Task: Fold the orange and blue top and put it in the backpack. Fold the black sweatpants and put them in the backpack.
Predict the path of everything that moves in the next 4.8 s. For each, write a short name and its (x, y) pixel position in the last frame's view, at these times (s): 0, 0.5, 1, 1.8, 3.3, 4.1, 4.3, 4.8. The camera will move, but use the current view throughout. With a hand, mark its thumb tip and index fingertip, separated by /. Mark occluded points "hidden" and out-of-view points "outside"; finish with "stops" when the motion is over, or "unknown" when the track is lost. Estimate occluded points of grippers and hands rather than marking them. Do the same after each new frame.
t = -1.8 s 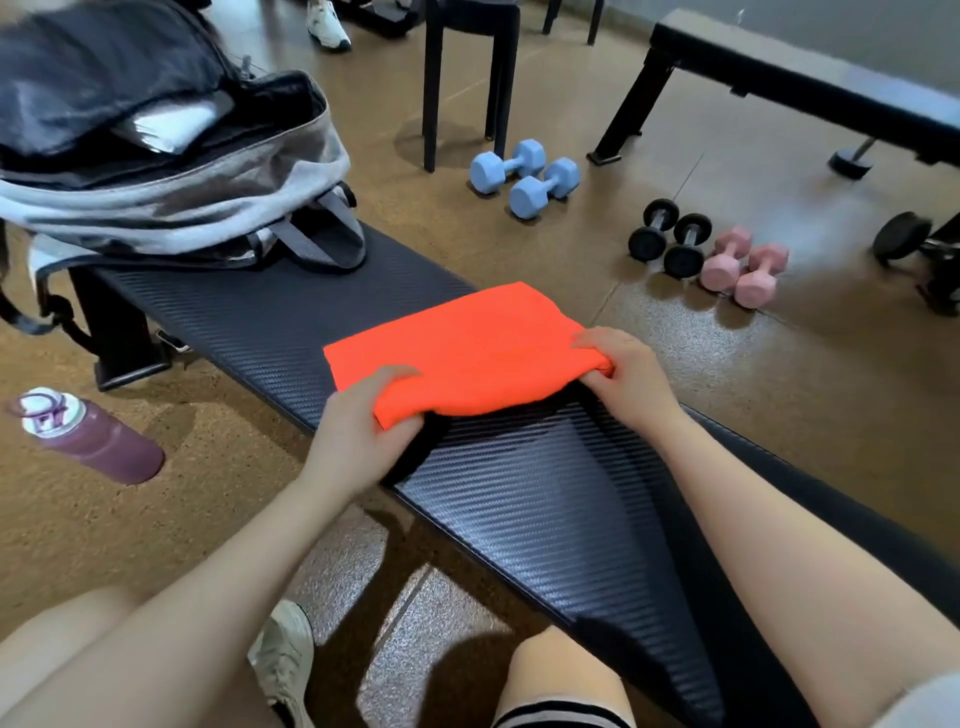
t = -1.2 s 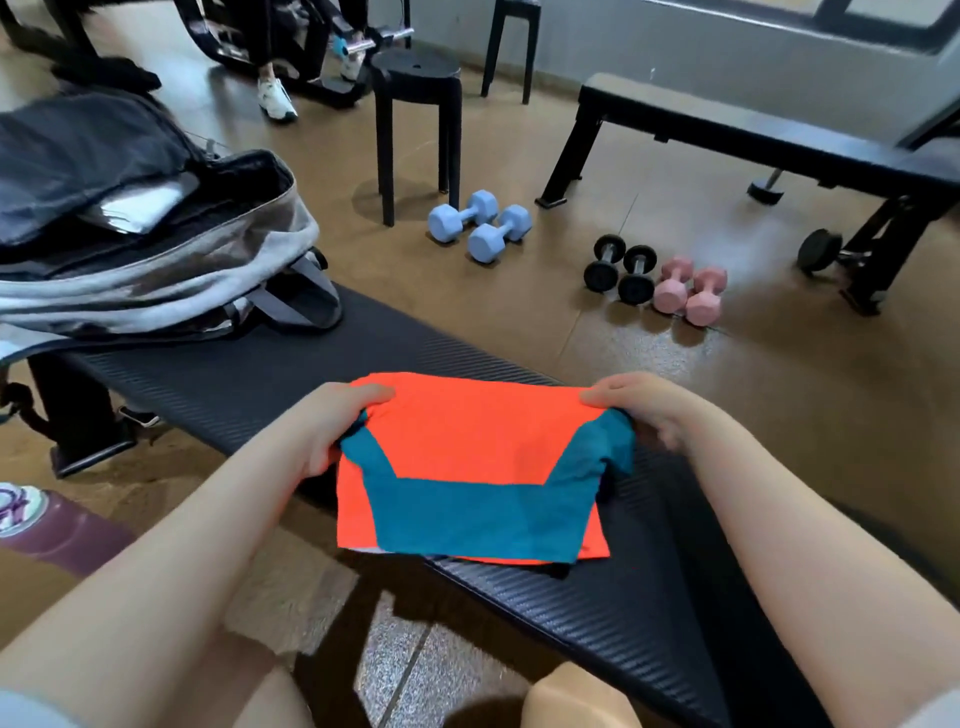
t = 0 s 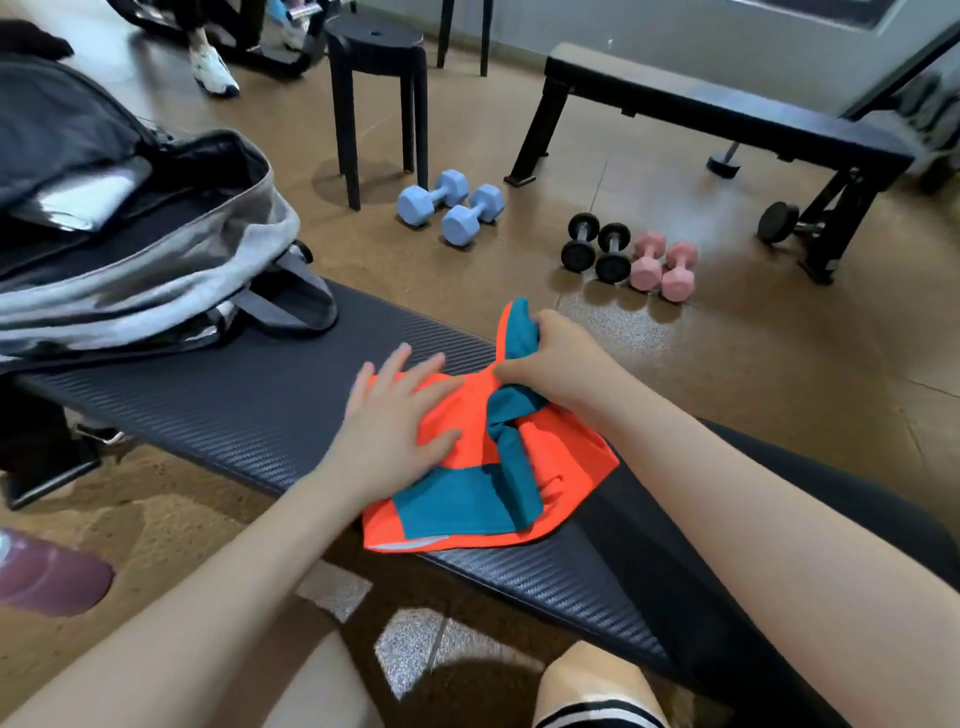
orange and teal top: (487, 458) (420, 467) (426, 468) (223, 346) (148, 203) (168, 189) stops
left hand: (463, 436)/(462, 376) (381, 406)/(374, 389) (402, 400)/(389, 406) (174, 307)/(175, 280) (170, 266)/(184, 216) (492, 210)/(531, 245) outside outside
right hand: (490, 367)/(516, 345) (401, 391)/(374, 382) (398, 440)/(377, 400) (221, 285)/(243, 272) (256, 239)/(249, 252) (792, 429)/(745, 450) unknown

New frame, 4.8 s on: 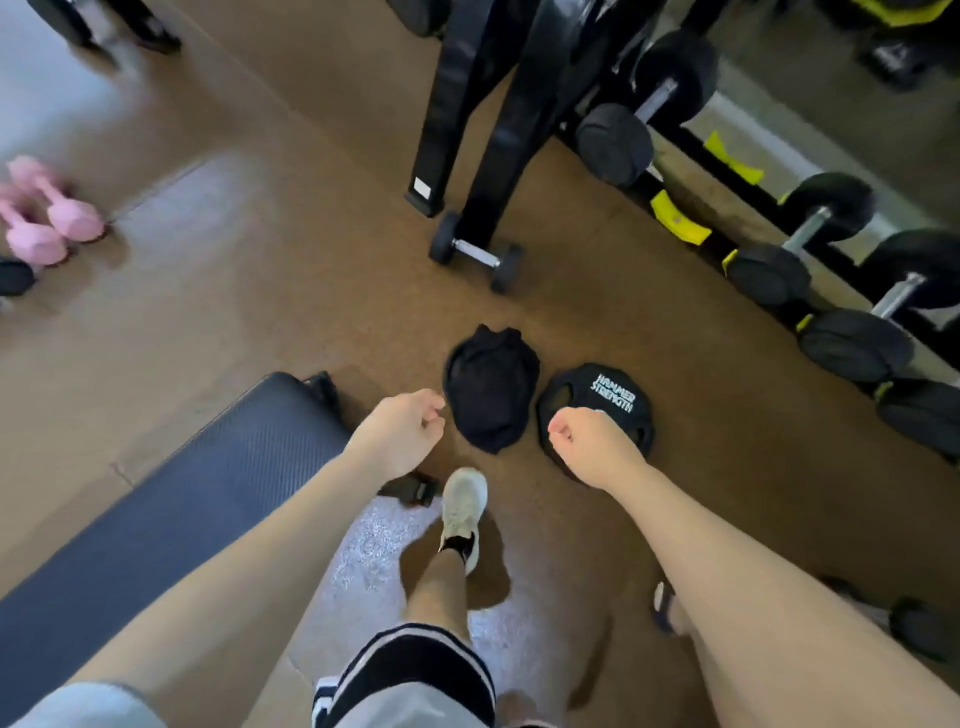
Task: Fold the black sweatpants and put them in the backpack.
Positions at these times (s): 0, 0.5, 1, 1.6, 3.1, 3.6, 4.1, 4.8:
black zip shirt with orange stripes: (490, 387) (490, 387) (490, 387) (520, 323) (248, 546) (289, 595) (280, 655) (295, 560)
left hand: (436, 417)/(441, 401) (479, 348)/(481, 347) (468, 373)/(470, 369) (504, 295)/(504, 296) outside (15, 655)/(9, 666) (4, 686)/outside (20, 693)/(64, 685)
right hand: (555, 427)/(549, 429) (532, 366)/(533, 365) (505, 382)/(512, 381) (562, 281)/(555, 279) (30, 533)/(51, 563) (162, 531)/(108, 497) (127, 676)/(54, 677) (255, 374)/(202, 405)

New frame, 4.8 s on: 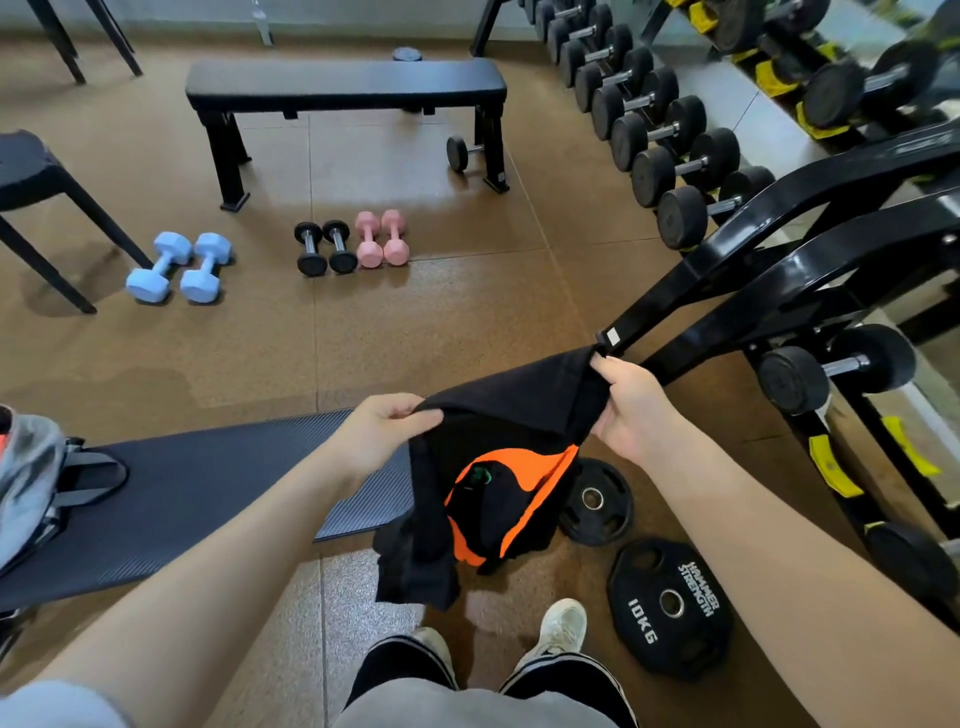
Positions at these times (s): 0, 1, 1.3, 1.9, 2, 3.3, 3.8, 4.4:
black zip shirt with orange stripes: (487, 473) (441, 492) (463, 486) (476, 497) (490, 484) (608, 427) (570, 381) (320, 471)
left hand: (442, 415)/(449, 425) (491, 411)/(481, 420) (450, 454)/(432, 460) (502, 369)/(508, 388) (507, 364)/(518, 380) (661, 440)/(618, 391) (496, 370)/(501, 387) (179, 510)/(186, 517)
right hand: (584, 356)/(562, 355) (496, 409)/(468, 379) (490, 393)/(477, 399) (510, 430)/(493, 363) (513, 411)/(499, 353) (639, 299)/(635, 308) (558, 286)/(546, 283) (226, 416)/(226, 418)

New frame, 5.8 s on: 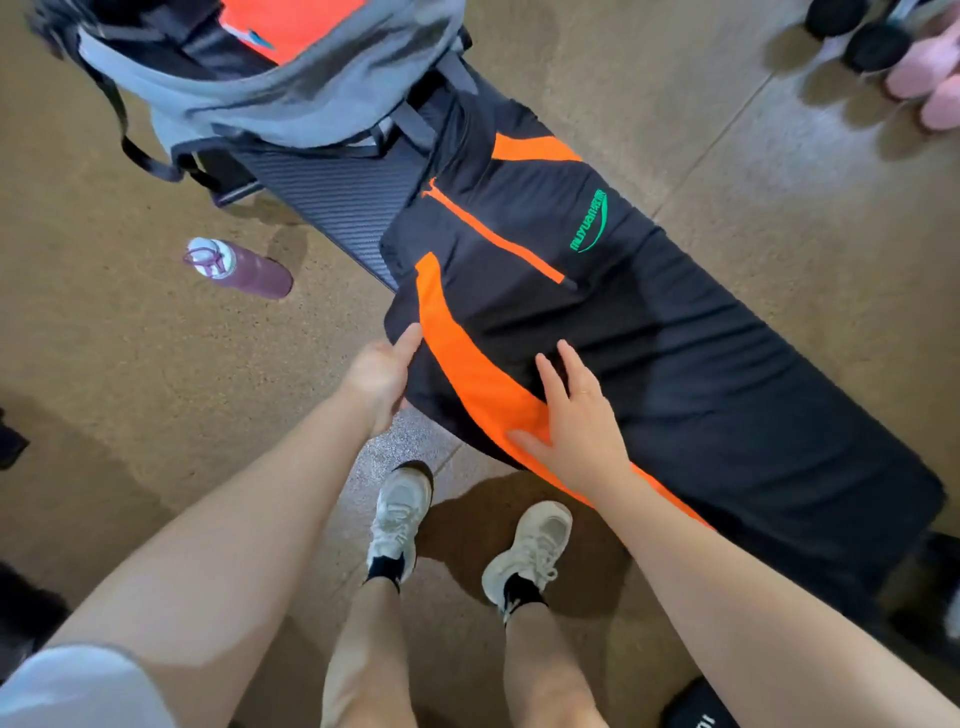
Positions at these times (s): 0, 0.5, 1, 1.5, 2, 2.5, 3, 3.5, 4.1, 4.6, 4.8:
black zip shirt with orange stripes: (638, 353) (596, 359) (630, 356) (657, 385) (710, 427) (692, 402) (729, 422) (694, 393) (678, 353) (619, 342) (645, 307)
left hand: (421, 320)/(428, 346) (402, 391)/(411, 372) (490, 443)/(498, 431) (653, 561)/(673, 542) (640, 585)/(691, 603) (671, 535)/(705, 508) (735, 601)/(761, 610) (738, 438)/(767, 386) (668, 213)/(664, 205) (602, 230)/(564, 222) (639, 200)/(635, 198)
right hand: (511, 431)/(539, 359) (529, 402)/(523, 406) (598, 510)/(586, 512) (790, 614)/(772, 618) (865, 687)/(842, 667) (843, 550)/(856, 549) (920, 627)/(919, 641) (873, 517)/(877, 531) (736, 253)/(721, 254) (652, 265)/(649, 276) (662, 253)/(659, 283)

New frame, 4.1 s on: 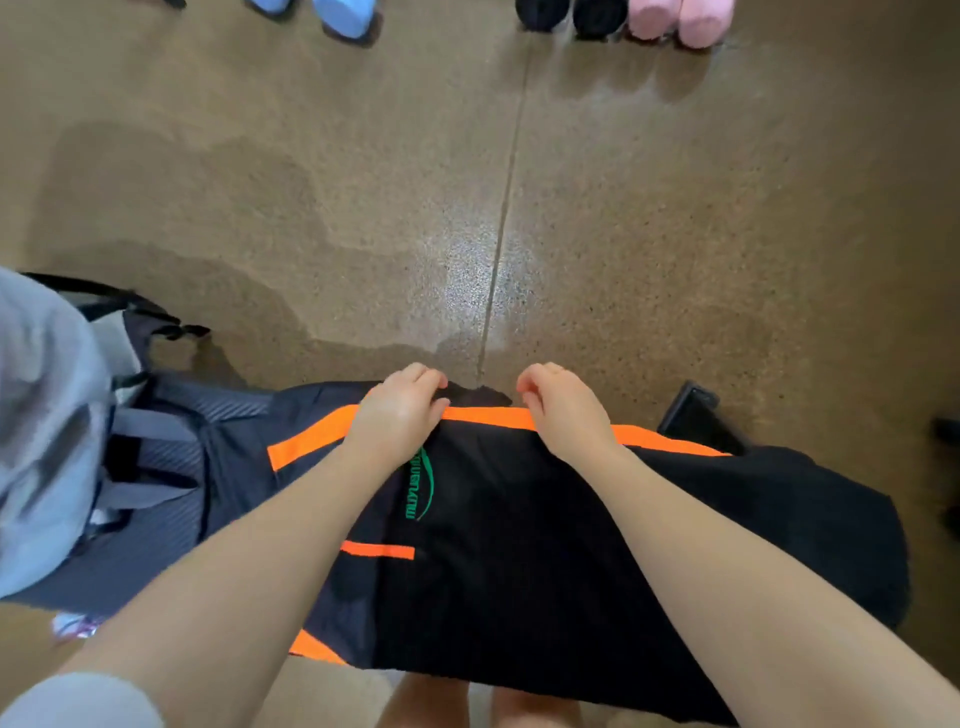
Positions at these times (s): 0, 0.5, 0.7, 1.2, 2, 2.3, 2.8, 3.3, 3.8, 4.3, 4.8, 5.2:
black zip shirt with orange stripes: (525, 540) (498, 518) (492, 497) (504, 467) (522, 528) (526, 522) (519, 510) (523, 531) (519, 527) (546, 539) (569, 539) (572, 540)
left hand: (441, 396)/(439, 379) (421, 388)/(387, 392) (433, 349)/(428, 348) (445, 278)/(451, 264) (321, 534)/(358, 523) (380, 573)/(397, 562) (522, 479)/(522, 466) (493, 570)/(502, 504) (642, 554)/(652, 528) (732, 532)/(741, 510) (799, 464)/(774, 457) (766, 543)/(774, 502)
right hand: (532, 389)/(523, 389) (490, 384)/(499, 388) (494, 367)/(516, 382) (519, 290)/(522, 265) (521, 581)/(488, 544) (563, 524)/(543, 509) (599, 441)/(584, 421) (749, 565)/(728, 554) (854, 522)/(852, 530) (894, 488)/(888, 480) (946, 523)/(936, 526) (925, 544)/(895, 538)

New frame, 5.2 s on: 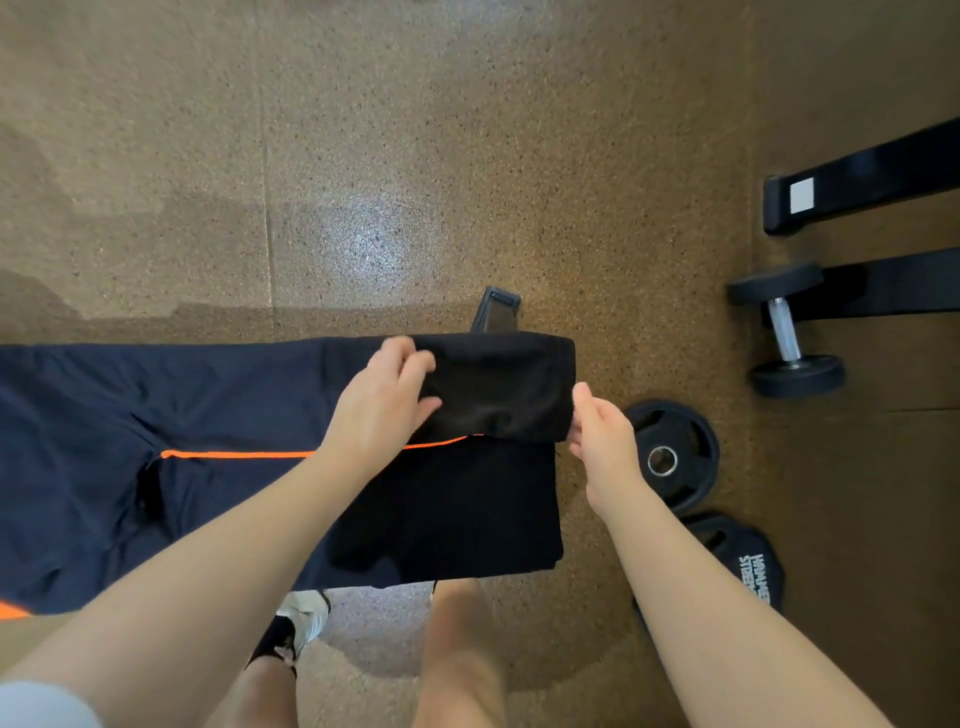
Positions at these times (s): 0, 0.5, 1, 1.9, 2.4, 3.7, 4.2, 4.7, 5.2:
black zip shirt with orange stripes: (262, 458) (243, 465) (261, 456) (241, 449) (226, 453) (230, 455) (209, 461) (113, 595) (215, 476)
left hand: (427, 418)/(421, 375) (398, 466)/(391, 439) (221, 429)/(171, 382) (85, 508)/(54, 430) outside (73, 579)/(53, 579) (123, 574)/(126, 557) (3, 703)/outside outside
right hand: (574, 387)/(565, 390) (571, 432)/(604, 407) (381, 428)/(401, 367) (81, 513)/(110, 439) (118, 484)/(139, 481) (213, 565)/(241, 538) (225, 542)/(229, 545) (147, 676)/(136, 698) (122, 500)/(147, 472)

